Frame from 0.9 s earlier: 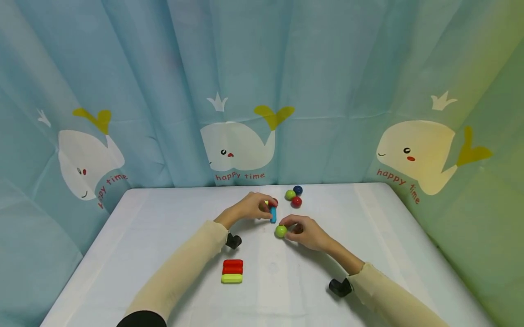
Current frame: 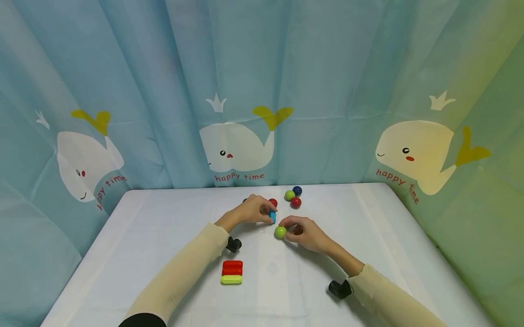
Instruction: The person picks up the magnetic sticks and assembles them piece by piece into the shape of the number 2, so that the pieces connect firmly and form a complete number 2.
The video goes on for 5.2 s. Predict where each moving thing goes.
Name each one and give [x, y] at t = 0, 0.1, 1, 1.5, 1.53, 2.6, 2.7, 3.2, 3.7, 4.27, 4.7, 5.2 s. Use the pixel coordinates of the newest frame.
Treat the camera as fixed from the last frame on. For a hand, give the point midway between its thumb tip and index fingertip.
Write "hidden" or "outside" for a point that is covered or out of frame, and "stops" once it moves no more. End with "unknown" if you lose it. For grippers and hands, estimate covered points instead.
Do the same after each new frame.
green magnetic ball: [280, 233] [280, 232] [281, 232] [280, 232] [280, 232] [277, 226] [276, 226] stops
left hand: [285, 217] [286, 216] [288, 212] [287, 211] [286, 210] [285, 210] [285, 210] [285, 210] [284, 210] [282, 209] [267, 210] [249, 224]
right hand: [292, 232] [292, 232] [293, 232] [292, 231] [292, 231] [288, 227] [288, 227] [285, 224] stops

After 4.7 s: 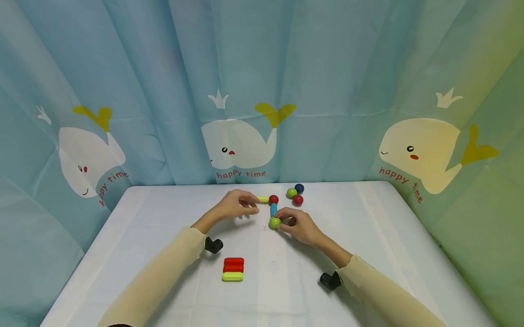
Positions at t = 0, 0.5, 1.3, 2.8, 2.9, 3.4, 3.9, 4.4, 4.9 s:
red magnetic stick: [234, 262] [234, 262] [235, 261] [237, 245] [239, 240] [253, 220] [260, 219] [264, 220] [265, 220]
left hand: [269, 207] [250, 222] [248, 256] [250, 245] [252, 241] [265, 222] [273, 220] stops

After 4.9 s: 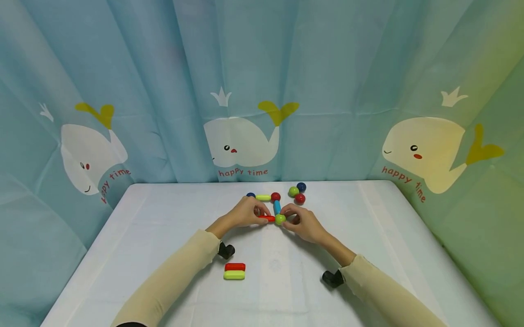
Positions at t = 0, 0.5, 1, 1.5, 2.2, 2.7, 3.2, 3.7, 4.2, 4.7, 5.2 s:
green magnetic ball: [294, 192] [294, 192] [294, 192] [294, 192] [294, 192] [294, 192] [294, 191] [293, 191] [292, 192] [287, 186] [277, 186]
left hand: [279, 220] [279, 220] [280, 220] [281, 203] [293, 187] [300, 187] [305, 191] [305, 192] [304, 192] [300, 188] [288, 187]

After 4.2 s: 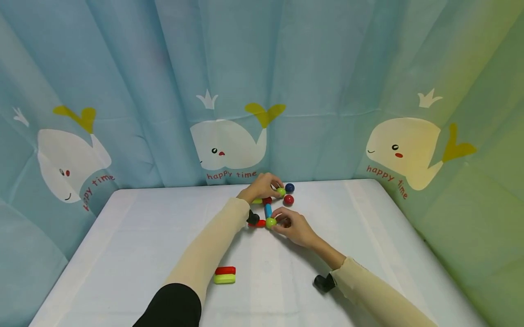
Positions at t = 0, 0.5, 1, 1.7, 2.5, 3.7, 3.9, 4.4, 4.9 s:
green magnetic ball: [281, 193] [276, 187] [265, 187] [240, 202] [236, 218] [240, 220] stops
left hand: [292, 192] [288, 188] [277, 188] [250, 202] [247, 217] [250, 221] stops

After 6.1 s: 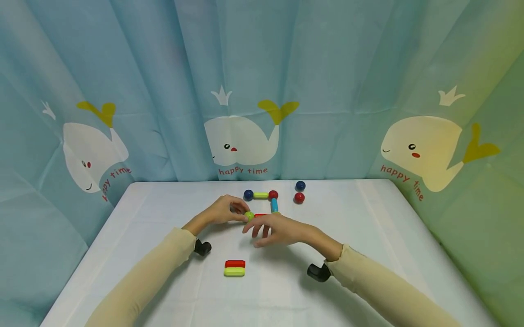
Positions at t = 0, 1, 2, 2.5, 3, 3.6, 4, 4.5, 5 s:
red magnetic stick: [235, 263] [234, 264] [239, 261] [241, 259] [253, 253] [264, 241] [262, 237] [254, 232] [251, 232]
right hand: [259, 241] [244, 263] [245, 262] [246, 261] [259, 252] [272, 238] [271, 234] [263, 228] [262, 228]

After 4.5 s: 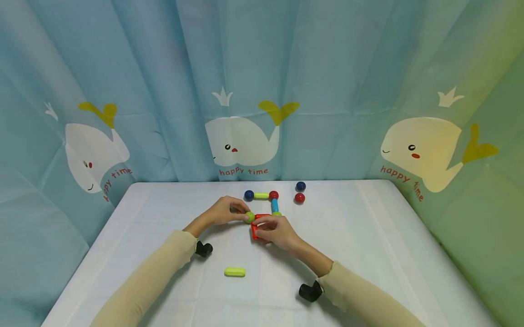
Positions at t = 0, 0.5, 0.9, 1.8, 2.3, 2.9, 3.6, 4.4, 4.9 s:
right hand: [264, 228] [262, 228] [260, 227] [258, 228] [260, 229] [278, 218] [312, 196] [313, 181] [311, 181]

